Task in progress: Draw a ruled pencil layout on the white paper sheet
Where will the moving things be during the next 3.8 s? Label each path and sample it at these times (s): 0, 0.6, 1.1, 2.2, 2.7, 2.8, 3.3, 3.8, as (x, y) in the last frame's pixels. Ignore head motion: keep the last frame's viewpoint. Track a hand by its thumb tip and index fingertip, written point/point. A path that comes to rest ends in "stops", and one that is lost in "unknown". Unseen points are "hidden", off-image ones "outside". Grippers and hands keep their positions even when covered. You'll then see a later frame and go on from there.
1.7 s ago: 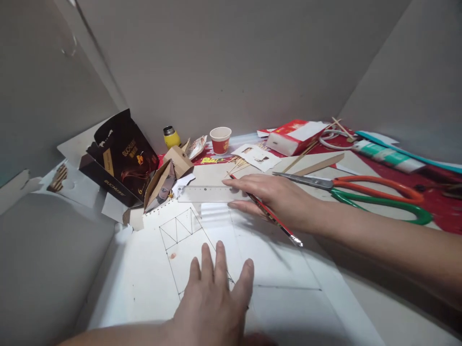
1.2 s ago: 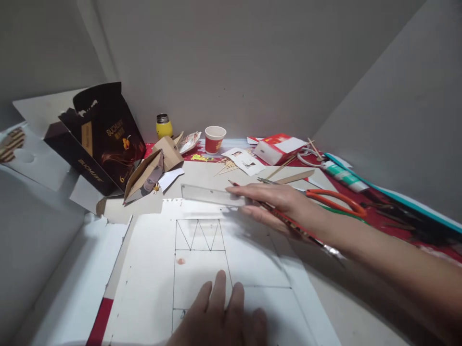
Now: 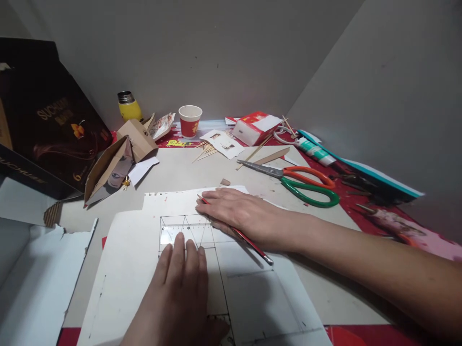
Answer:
clear plastic ruler: (202, 232) (211, 228) (218, 227) (223, 226) (222, 225) (224, 225) (220, 226) (220, 227)
red and black pencil: (237, 231) (272, 267) (281, 266) hidden hidden hidden (323, 192) (297, 198)
left hand: (228, 318)/(202, 252) (214, 309)/(205, 241) (221, 311)/(210, 239) (219, 295)/(212, 237) (212, 288)/(214, 235) (210, 285)/(214, 236) (225, 301)/(212, 235) (224, 303)/(211, 236)
right hand: (212, 224)/(197, 212) (240, 247)/(224, 233) (252, 238)/(233, 230) unknown

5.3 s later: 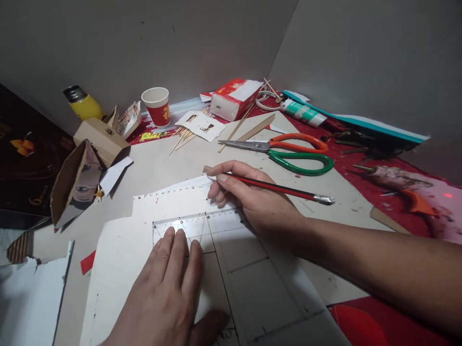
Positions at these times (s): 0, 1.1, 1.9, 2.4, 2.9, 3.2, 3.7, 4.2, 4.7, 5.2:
clear plastic ruler: (206, 224) (206, 224) (206, 224) (204, 222) (205, 223) (206, 221) (208, 226) (217, 246) (217, 249) (217, 250)
red and black pencil: (270, 186) (269, 188) (268, 192) (266, 193) (269, 191) (271, 190) (276, 194) (291, 181) (258, 179) (251, 177)
left hand: (213, 308)/(198, 246) (212, 308)/(198, 249) (216, 307)/(199, 250) (211, 307)/(198, 250) (207, 306)/(198, 251) (208, 306)/(197, 250) (215, 307)/(202, 257) (211, 303)/(210, 281) stops
right hand: (216, 174)/(209, 176) (214, 175)/(206, 176) (210, 178)/(204, 180) (211, 178)/(205, 180) (213, 176)/(206, 177) (214, 175)/(208, 177) (216, 177)/(209, 178) (216, 176)/(205, 175) (203, 198)/(202, 199) (202, 200)/(205, 199)

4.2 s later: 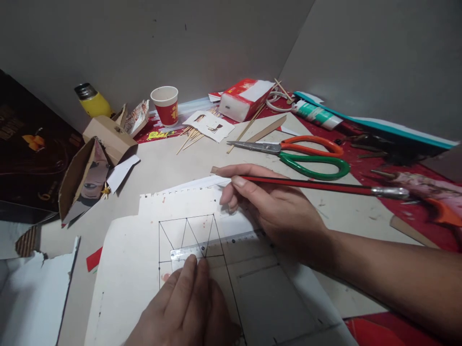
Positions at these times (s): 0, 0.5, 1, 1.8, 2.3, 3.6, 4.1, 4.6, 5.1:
clear plastic ruler: (225, 249) (226, 252) (226, 253) (227, 261) (242, 278) (196, 234) (196, 234) (201, 210) (199, 211)
red and black pencil: (310, 185) (274, 181) (267, 179) (291, 186) (303, 190) (238, 255) (231, 237) stops
left hand: (220, 309)/(218, 285) (220, 309)/(219, 291) (226, 314)/(220, 288) (233, 331)/(229, 304) (213, 328)/(221, 298) outside/(223, 290) outside/(214, 285) outside/(221, 265) outside/(234, 284)
right hand: (228, 177)/(215, 176) (214, 198)/(212, 200) (213, 201)/(216, 200) (220, 193)/(211, 195) (223, 190)/(212, 194) (210, 237)/(193, 235) (213, 225)/(192, 215) stops

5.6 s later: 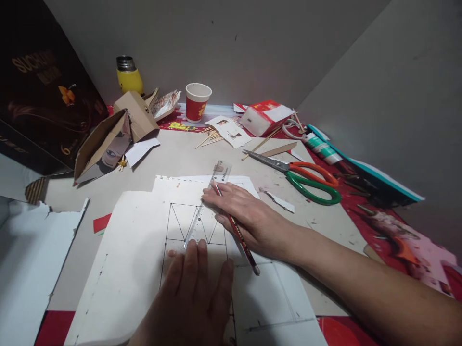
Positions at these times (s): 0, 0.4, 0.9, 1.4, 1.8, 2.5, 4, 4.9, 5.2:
clear plastic ruler: (206, 204) (203, 201) (202, 201) (202, 200) (225, 232) (243, 227) (255, 222) (245, 212) (239, 217)
red and black pencil: (236, 229) (234, 230) (234, 227) (234, 228) (246, 228) (294, 239) (282, 206) (297, 220) (295, 226)
left hand: (243, 332)/(226, 265) (223, 297)/(223, 261) (217, 296)/(222, 261) (228, 306)/(222, 261) (226, 316)/(228, 293) (204, 330)/(246, 271) (218, 273)/(228, 270) (241, 285)/(235, 246) (244, 290)/(226, 238)
right hand: (220, 216)/(203, 201) (220, 217)/(205, 200) (220, 218)/(201, 199) (218, 218)/(202, 199) (224, 216)/(209, 201) (276, 231)/(251, 219) (283, 203)/(255, 198) (289, 212)/(263, 203) (286, 215)/(263, 211)

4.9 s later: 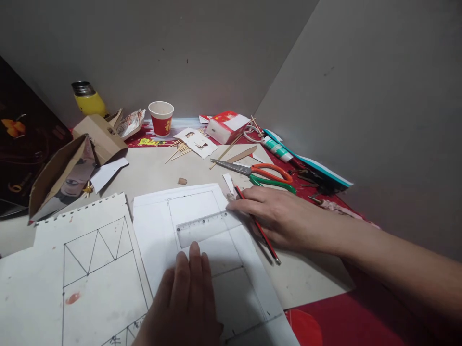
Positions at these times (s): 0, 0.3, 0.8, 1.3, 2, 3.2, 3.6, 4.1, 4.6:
clear plastic ruler: (213, 224) (210, 228) (211, 229) (210, 229) (210, 229) (206, 209) (205, 211) (209, 219) (208, 225)
red and black pencil: (257, 224) (256, 230) (259, 233) (259, 233) (260, 233) (255, 210) (254, 206) (238, 196) (236, 199)
left hand: (214, 300)/(206, 260) (220, 302)/(199, 252) (220, 307)/(196, 254) (220, 313)/(195, 253) (219, 312)/(195, 251) (215, 283)/(190, 228) (189, 255)/(180, 218) (203, 272)/(203, 246) (211, 285)/(207, 255)
right hand: (250, 217)/(229, 212) (248, 221)/(230, 220) (251, 223)/(230, 222) (251, 223)/(229, 221) (250, 222)/(231, 220) (248, 202)/(226, 198) (247, 197)/(226, 196) (235, 191)/(218, 194) unknown

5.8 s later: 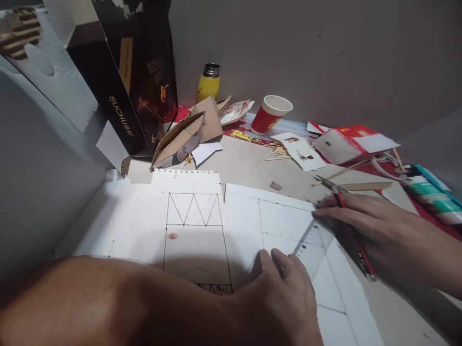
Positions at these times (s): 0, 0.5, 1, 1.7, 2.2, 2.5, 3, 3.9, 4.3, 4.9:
clear plastic ruler: (309, 246) (309, 237) (295, 228) (305, 216) (302, 215) (304, 216) (299, 212) (301, 211) (298, 211) (298, 212)
red and black pencil: (354, 234) (352, 222) (332, 204) (351, 220) (360, 262) (359, 264) (359, 266) (356, 265) (343, 262) (340, 263)
left hand: (298, 312)/(296, 281) (305, 305)/(307, 272) (300, 292)/(292, 260) (300, 299)/(300, 268) (305, 309)/(303, 269) (307, 304)/(301, 269) (306, 300)/(297, 260) outside/(305, 266) outside/(303, 266) outside/(300, 267)
right hand: (346, 221)/(313, 218) (352, 212)/(317, 209) (329, 193)/(302, 195) (331, 208)/(310, 196) (336, 239)/(324, 228) (337, 240)/(321, 228) (336, 239)/(323, 228) (323, 242)/(307, 226) (315, 239)/(300, 224) (312, 239)/(300, 223)

